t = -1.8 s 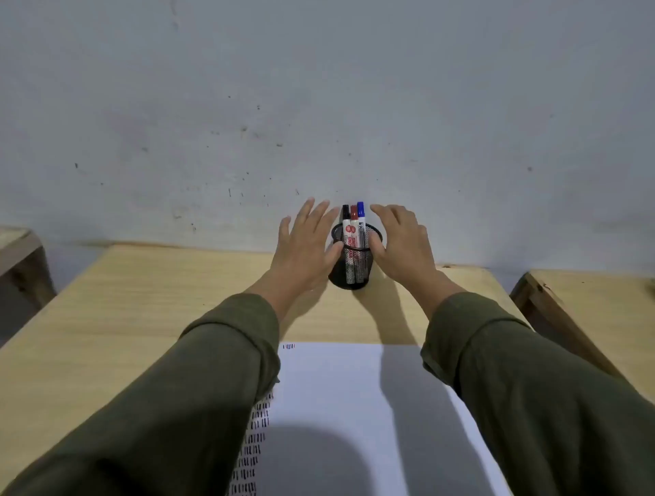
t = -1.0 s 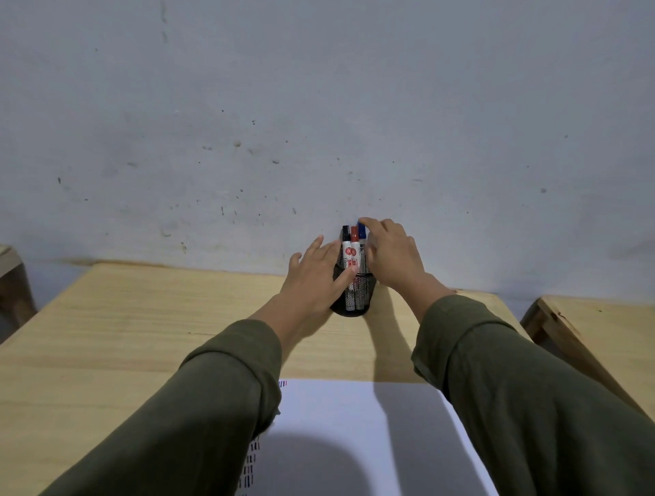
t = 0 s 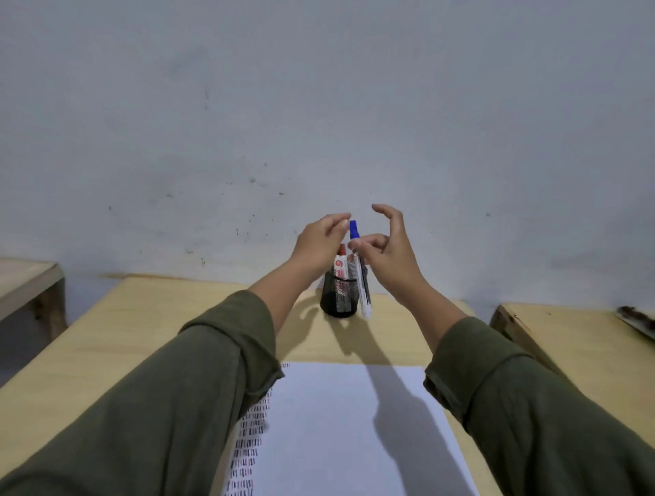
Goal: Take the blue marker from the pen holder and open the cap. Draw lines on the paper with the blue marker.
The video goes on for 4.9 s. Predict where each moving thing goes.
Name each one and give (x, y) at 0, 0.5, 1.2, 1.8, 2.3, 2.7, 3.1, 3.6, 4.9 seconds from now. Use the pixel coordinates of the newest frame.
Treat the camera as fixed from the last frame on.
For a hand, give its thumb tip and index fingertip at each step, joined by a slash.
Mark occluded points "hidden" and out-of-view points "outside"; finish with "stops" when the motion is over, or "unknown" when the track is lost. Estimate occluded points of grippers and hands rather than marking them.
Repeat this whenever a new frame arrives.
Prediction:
blue marker: (361, 270) (338, 289) (359, 289) (319, 336) (321, 360) (320, 352) (314, 360) (313, 360) (344, 291)
blue marker cap: (354, 229) (302, 270) (314, 267) (239, 343) (234, 377) (233, 379) (233, 379) (233, 379) (280, 276)
left hand: (346, 221)/(350, 215) (302, 248)/(298, 258) (308, 259)/(321, 252) (244, 330)/(244, 330) (256, 383)/(235, 356) (262, 388)/(230, 346) (262, 389)/(229, 345) (262, 389)/(229, 346) (276, 258)/(280, 268)
right hand: (354, 243)/(369, 210) (350, 287)/(343, 275) (354, 277)/(343, 273) (309, 323)/(301, 319) (296, 361)/(293, 352) (298, 349)/(297, 349) (293, 359)/(291, 363) (292, 359)/(290, 363) (321, 278)/(313, 267)

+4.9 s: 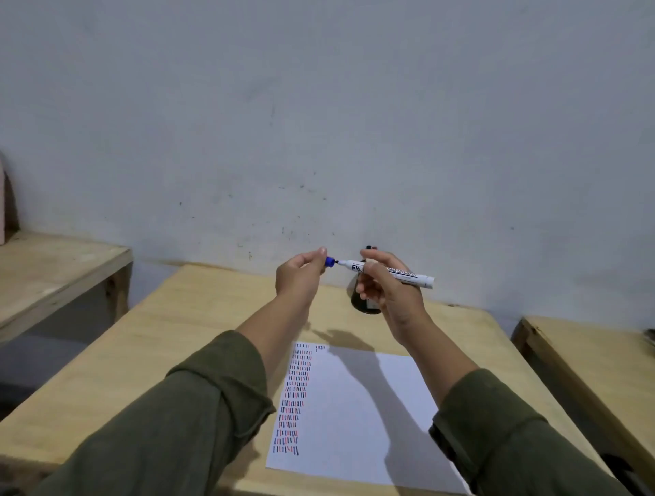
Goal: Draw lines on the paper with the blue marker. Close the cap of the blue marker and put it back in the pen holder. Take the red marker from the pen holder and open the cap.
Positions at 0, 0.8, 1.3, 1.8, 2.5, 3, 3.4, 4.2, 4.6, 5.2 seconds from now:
blue marker: (387, 273) (391, 265) (375, 283) (402, 244) (384, 264) (380, 270) stops
red marker: (374, 271) (374, 271) (374, 271) (374, 271) (374, 271) (375, 270) (382, 259) (372, 268) (399, 279) (379, 288)
blue marker cap: (330, 262) (347, 249) (347, 253) (412, 218) (385, 246) (382, 251) stops
red marker cap: (374, 252) (374, 252) (374, 252) (374, 252) (374, 252) (375, 251) (389, 242) (341, 250) (359, 259) (338, 271)
left hand: (326, 248)/(329, 256) (348, 241)/(347, 244) (345, 246)/(350, 247) (371, 248)/(360, 243) (368, 264)/(362, 256) (368, 265)/(362, 256) (368, 262)/(360, 254) (342, 235)/(343, 243) (354, 256)/(360, 251) (336, 264)/(340, 261)
right hand: (364, 265)/(359, 255) (367, 254)/(356, 246) (375, 264)/(356, 264) (398, 242)/(415, 206) (380, 267)/(382, 240) (376, 261)/(373, 243) (383, 251)/(393, 232) (388, 265)/(381, 256) (396, 261)/(382, 265) (368, 271)/(358, 272)

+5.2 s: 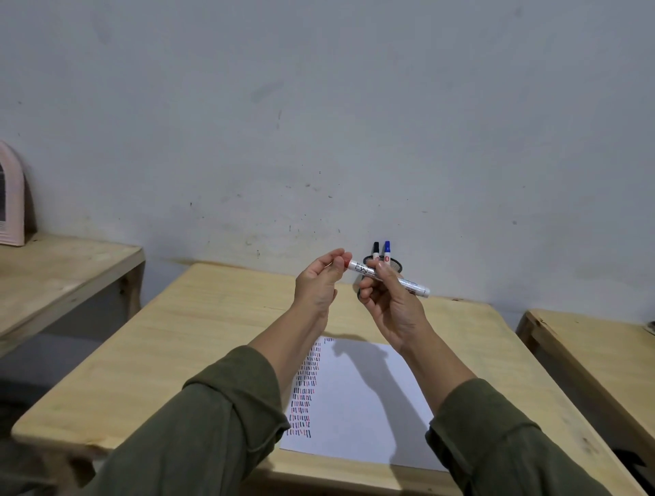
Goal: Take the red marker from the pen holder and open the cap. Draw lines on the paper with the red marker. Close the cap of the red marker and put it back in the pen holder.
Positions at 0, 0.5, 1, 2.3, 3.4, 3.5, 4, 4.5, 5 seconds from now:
red marker: (386, 277) (371, 298) (363, 345) (354, 337) (369, 332) (375, 321) (406, 277) (410, 274) (399, 276)
red marker cap: (346, 263) hidden hidden (294, 349) (302, 322) (302, 319) (352, 269) (366, 269) (358, 267)
left hand: (344, 257)/(347, 253) (304, 277)/(300, 280) (300, 344)/(296, 342) (314, 364)/(287, 341) (297, 329)/(300, 326) (301, 309)/(305, 308) (348, 259)/(349, 264) (364, 259)/(363, 267) (353, 265)/(359, 261)
right hand: (374, 262)/(365, 263) (360, 288)/(353, 282) (339, 339)/(340, 333) (340, 336)/(338, 335) (354, 324)/(348, 324) (359, 315)/(353, 313) (384, 274)/(374, 270) (384, 270)/(374, 266) (384, 279)/(372, 266)

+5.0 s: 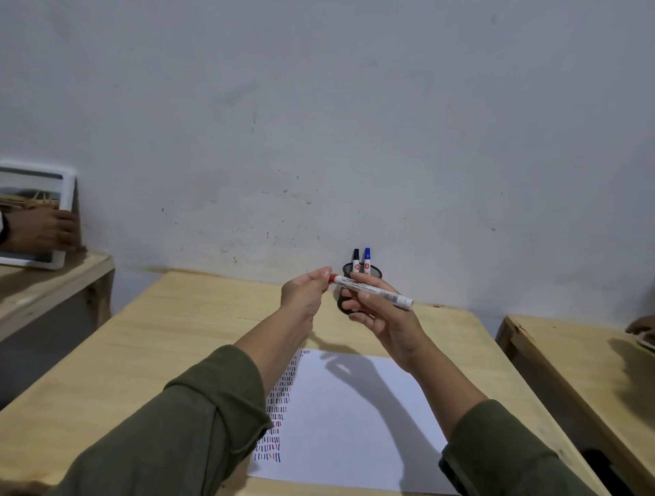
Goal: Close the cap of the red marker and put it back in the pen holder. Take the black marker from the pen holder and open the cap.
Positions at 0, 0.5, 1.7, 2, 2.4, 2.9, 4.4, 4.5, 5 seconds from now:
red marker: (372, 291) (373, 271) (366, 259) (362, 266) (356, 276) stops
black marker: (355, 268) (355, 268) (355, 268) (355, 268) (355, 268) (357, 272) (369, 285) (365, 287) (352, 301)
red marker cap: (333, 278) (365, 242) (369, 242) (364, 248) (356, 256) stops
black marker cap: (355, 255) (355, 255) (355, 255) (355, 255) (355, 255) (359, 254) (326, 268) (321, 269) (311, 285)
left hand: (329, 275)/(335, 271) (351, 256)/(348, 252) (352, 273)/(348, 263) (353, 274)/(345, 263) (353, 274)/(346, 264) (354, 274)/(345, 264) (324, 262)/(329, 262) (319, 266)/(326, 257) (308, 280)/(313, 277)
right hand: (358, 293)/(347, 277) (371, 276)/(368, 262) (362, 267)/(367, 234) (358, 273)/(361, 244) (366, 266)/(358, 239) (354, 264)/(356, 248) (375, 267)/(359, 273) (369, 270)/(357, 275) (353, 287)/(340, 289)

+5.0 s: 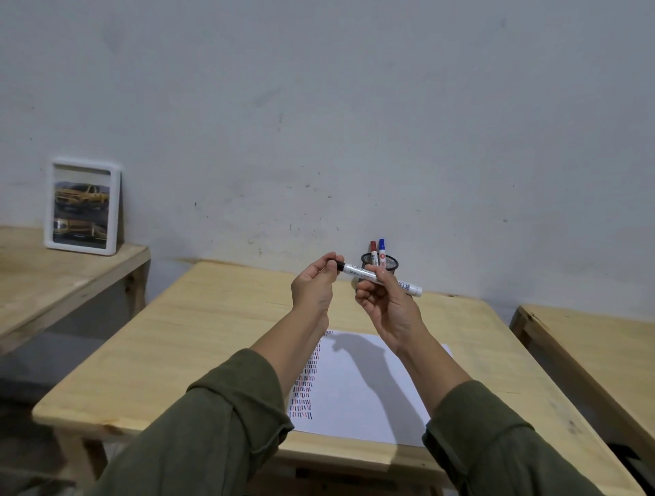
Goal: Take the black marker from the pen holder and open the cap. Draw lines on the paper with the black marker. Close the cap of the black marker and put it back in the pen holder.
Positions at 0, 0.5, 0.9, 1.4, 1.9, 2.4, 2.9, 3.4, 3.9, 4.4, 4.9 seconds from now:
black marker: (376, 278) (350, 295) (355, 312) (355, 326) (367, 325) (361, 319) (360, 320) (365, 319) (386, 309) (403, 288) (401, 283)
black marker cap: (338, 265) (313, 286) (288, 322) (285, 340) (285, 342) (285, 342) (285, 342) (285, 342) (313, 307) (352, 276) (364, 271)
left hand: (335, 261)/(340, 257) (310, 278)/(314, 283) (290, 308)/(284, 314) (297, 338)/(286, 331) (317, 358)/(266, 326) (318, 358)/(265, 333) (318, 359)/(266, 333) (303, 344)/(280, 320) (310, 295)/(314, 293) (348, 264)/(351, 271) (365, 265)/(365, 265)
right hand: (376, 266)/(364, 268) (345, 289)/(335, 285) (342, 305)/(339, 307) (341, 318)/(335, 317) (346, 323)/(345, 321) (344, 322)/(339, 330) (342, 323)/(337, 329) (347, 320)/(343, 318) (367, 299)/(358, 299) (380, 277)/(371, 278) (379, 273)/(370, 274)

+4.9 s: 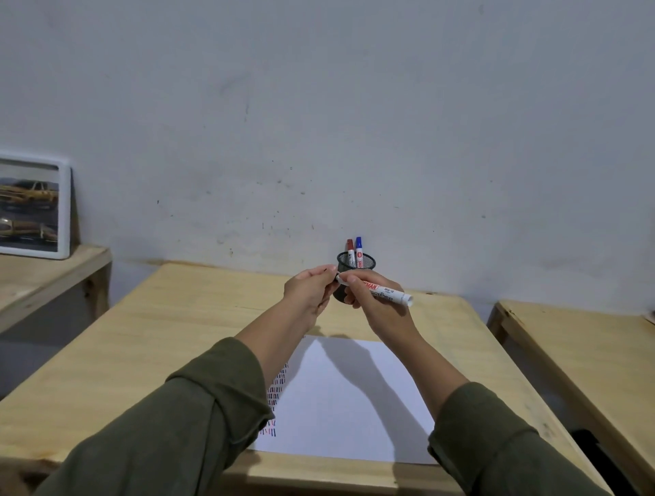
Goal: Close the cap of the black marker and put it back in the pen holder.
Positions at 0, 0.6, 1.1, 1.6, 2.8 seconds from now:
black marker: (372, 288) (365, 278) (373, 246) (370, 236) (360, 263)
black marker cap: (335, 276) (359, 241) (376, 216) (379, 214) (362, 243)
left hand: (336, 269)/(337, 269) (327, 259)/(328, 256) (352, 234)/(348, 233) (357, 258)/(347, 245) (356, 258)/(344, 246)
right hand: (350, 278)/(340, 279) (350, 275)/(339, 265) (371, 247)/(374, 228) (373, 237)/(381, 202) (364, 254)/(367, 230)

